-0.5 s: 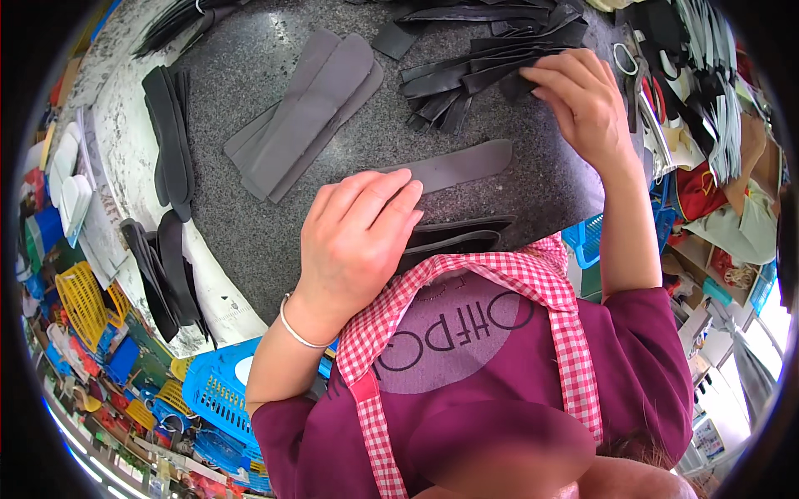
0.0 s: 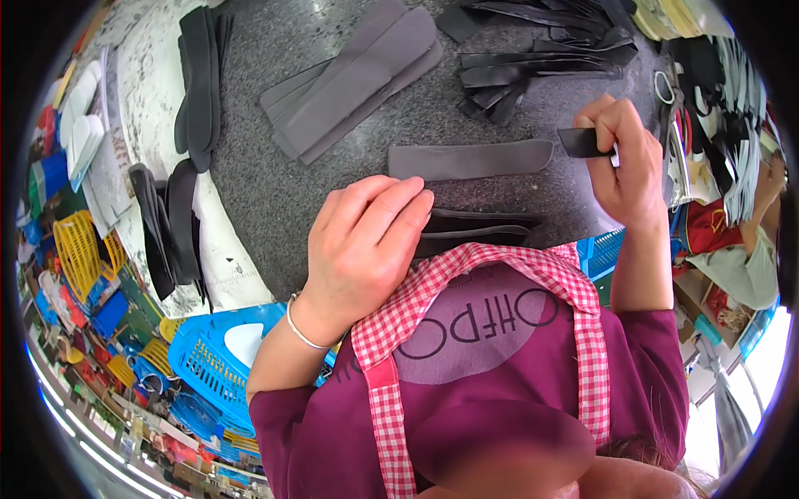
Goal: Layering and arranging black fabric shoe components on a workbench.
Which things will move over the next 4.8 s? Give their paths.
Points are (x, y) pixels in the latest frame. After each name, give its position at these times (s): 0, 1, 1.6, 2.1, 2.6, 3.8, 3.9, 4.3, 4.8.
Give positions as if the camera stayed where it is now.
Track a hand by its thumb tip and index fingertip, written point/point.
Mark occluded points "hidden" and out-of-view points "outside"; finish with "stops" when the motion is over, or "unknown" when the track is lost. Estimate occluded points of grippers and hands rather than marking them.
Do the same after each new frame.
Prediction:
gray rounded fabric strip: (471, 160) hidden (470, 149) (481, 179) (467, 192) stops
narrow black fabric strip: (592, 142) (420, 166) (472, 164) (484, 189) (467, 202) stops
gray rounded fabric strip: (362, 81) (362, 81) (362, 81) (362, 81) (373, 54) (529, 171) (499, 168) (499, 150) (499, 150)
narrow black fabric strip: hidden hidden hidden hidden hidden hidden (550, 89) (571, 134) (502, 187)
left hand: (413, 219)/(426, 196) (415, 230)/(425, 196) (413, 207)/(436, 166) (432, 218)/(453, 190) (332, 101)/(324, 83) (444, 187)/(473, 161) (439, 184)/(470, 161) (442, 213)/(453, 168) (446, 180)/(455, 222)
right hand: (570, 143)/(588, 125) (429, 167)/(422, 152) (530, 164)/(542, 153) (528, 166)/(547, 156) (455, 139)/(455, 114) (549, 98)/(551, 88) (557, 97)/(557, 87) (551, 133)/(548, 118) (501, 205)/(494, 183)

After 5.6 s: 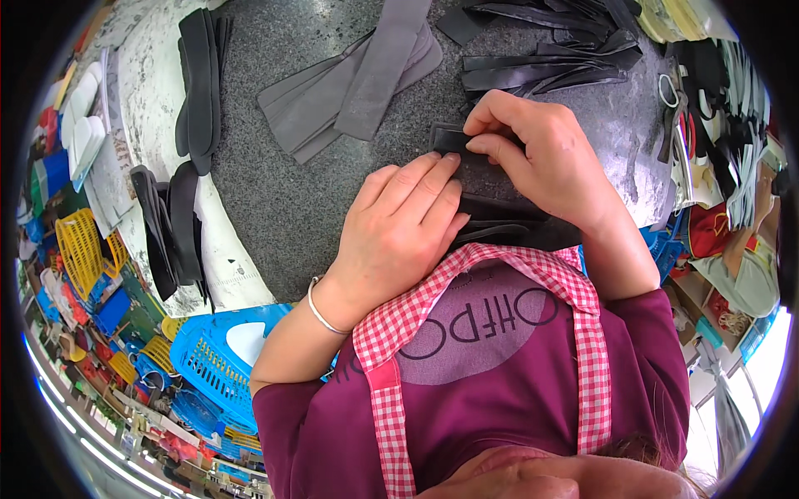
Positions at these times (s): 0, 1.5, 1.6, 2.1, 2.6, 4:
gray rounded fabric strip: (468, 135) (492, 200) (476, 204) (491, 179) stops
narrow black fabric strip: (467, 145) (493, 210) (474, 214) (492, 170) stops
gray rounded fabric strip: (383, 62) (383, 62) (383, 62) (347, 17) (437, 141) (477, 138)
narrow black fabric strip: hidden hidden hidden (559, 90) (500, 146) (480, 149)
left hand: (453, 216)/(456, 185) (442, 231)/(446, 208) (419, 162)/(414, 137) (285, 88)/(276, 61) (432, 204)/(452, 173) (414, 191)/(449, 148)
right hand: (476, 139)/(479, 124) (533, 201)/(539, 188) (526, 212)/(531, 200) (564, 93)/(565, 79) (496, 149)/(508, 133) (542, 149)/(551, 135)

